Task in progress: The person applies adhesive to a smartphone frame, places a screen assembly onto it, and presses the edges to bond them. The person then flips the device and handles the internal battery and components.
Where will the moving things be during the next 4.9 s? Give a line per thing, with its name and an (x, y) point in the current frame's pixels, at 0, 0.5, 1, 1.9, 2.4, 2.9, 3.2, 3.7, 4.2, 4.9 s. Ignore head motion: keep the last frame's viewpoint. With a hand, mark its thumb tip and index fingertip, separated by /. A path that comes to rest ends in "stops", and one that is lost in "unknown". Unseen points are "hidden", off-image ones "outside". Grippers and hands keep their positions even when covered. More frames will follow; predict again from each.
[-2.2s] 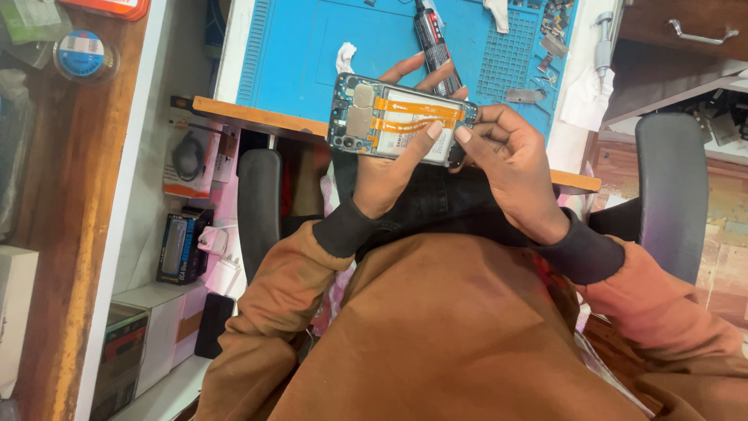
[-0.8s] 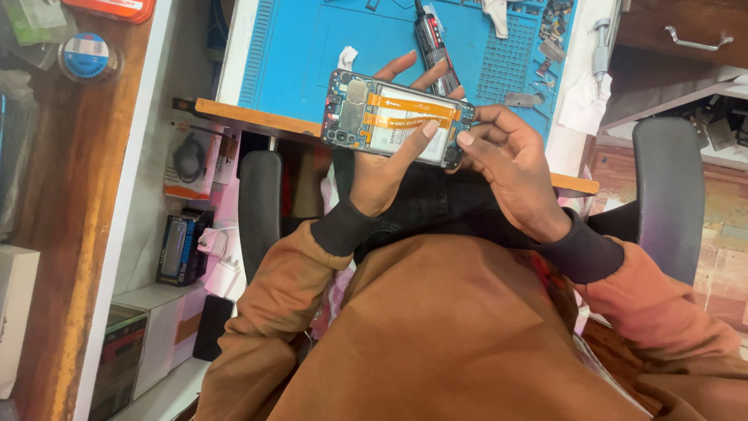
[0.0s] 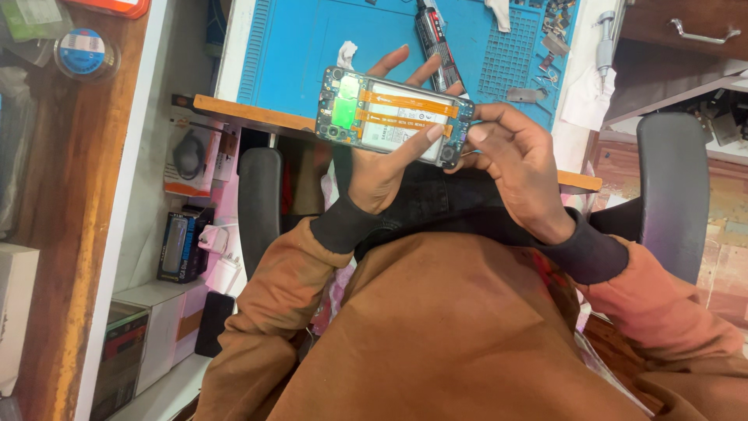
opened smartphone with exposed battery and orange flex cables: (394, 118) (390, 119) (396, 124) (400, 127) (402, 129) (404, 130) (406, 132) (408, 132) (409, 133) (395, 122)
left hand: (438, 130)/(405, 52) (415, 117)/(398, 51) (434, 129)/(413, 64) (437, 134)/(420, 71) (440, 134)/(422, 74) (442, 135)/(425, 73) (443, 139)/(429, 77) (445, 139)/(430, 79) (448, 140)/(432, 79) (441, 137)/(406, 57)
right hand: (480, 130)/(465, 118) (484, 120)/(480, 101) (460, 142)/(453, 112) (457, 141)/(449, 110) (460, 142)/(453, 113) (463, 141)/(458, 111) (463, 145)/(460, 113) (463, 145)/(460, 117) (462, 142)/(457, 116) (462, 134)/(447, 106)

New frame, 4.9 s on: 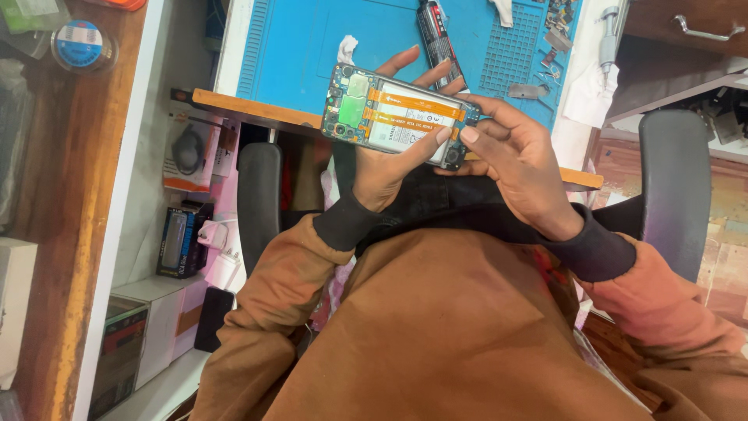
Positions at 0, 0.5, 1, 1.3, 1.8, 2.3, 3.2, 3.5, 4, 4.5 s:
opened smartphone with exposed battery and orange flex cables: (400, 117) (404, 119) (402, 118) (403, 119) (403, 118) (402, 117) (444, 126) (465, 145) (476, 143) (480, 143)
left hand: (446, 134)/(413, 50) (450, 135)/(423, 60) (447, 134)/(418, 58) (441, 130)/(421, 60) (440, 127)/(421, 59) (431, 116)/(426, 52) (443, 124)/(442, 82) (469, 147)/(467, 77) (481, 156)/(470, 72) (481, 159)/(478, 81)
right hand: (469, 131)/(453, 101) (464, 137)/(457, 111) (465, 136)/(457, 109) (464, 139)/(460, 115) (459, 145)/(457, 109) (461, 148)/(461, 118) (502, 106)/(490, 94) (478, 130)/(481, 91) (488, 119)/(490, 89) (474, 127)/(489, 87)

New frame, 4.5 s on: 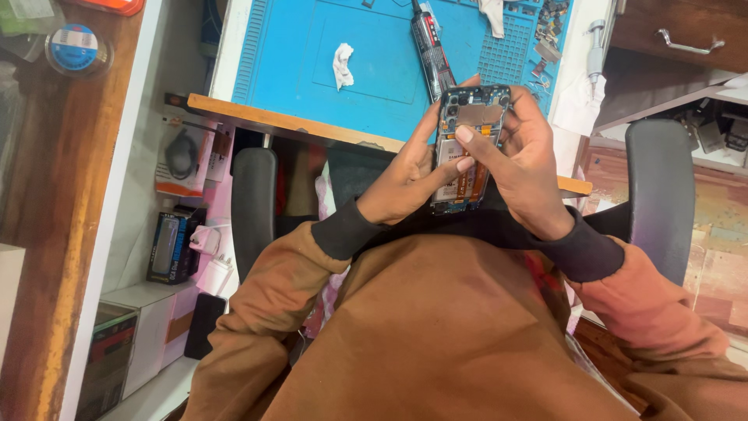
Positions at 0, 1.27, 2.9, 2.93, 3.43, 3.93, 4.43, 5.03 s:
opened smartphone with exposed battery and orange flex cables: (470, 150) (438, 127) (402, 76) (398, 76) (408, 84) (417, 91) (426, 105) (420, 100)
black phone back cover: hidden hidden outside outside outside outside (316, 19) (292, 25)
left hand: (471, 165)/(467, 89) (440, 133)/(424, 67) (399, 75)/(388, 15) (398, 75)/(388, 16) (404, 81)/(398, 26) (410, 88)/(411, 30) (422, 103)/(425, 44) (409, 90)/(416, 35)
right hand: (464, 133)/(478, 95) (474, 119)/(465, 97) outside outside outside unknown

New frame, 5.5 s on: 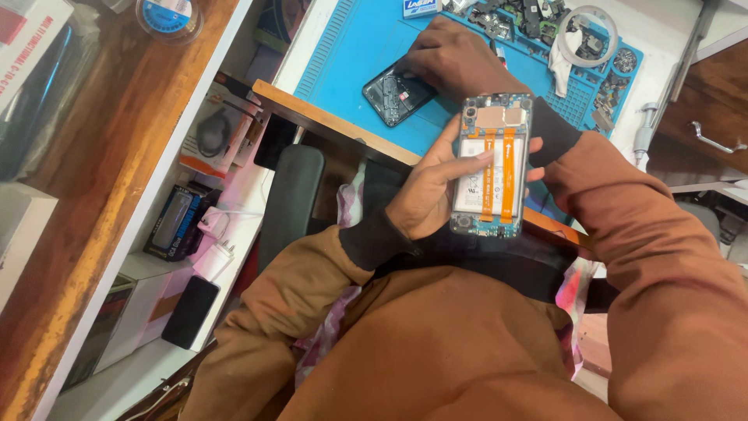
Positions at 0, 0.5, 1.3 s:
opened smartphone with exposed battery and orange flex cables: (492, 166) (458, 129) (440, 126)
left hand: (486, 154)/(502, 103) (459, 121)/(459, 79) (455, 113)/(469, 106)
right hand: (417, 75)/(402, 66) (414, 80)/(411, 62) (490, 49)/(492, 42)

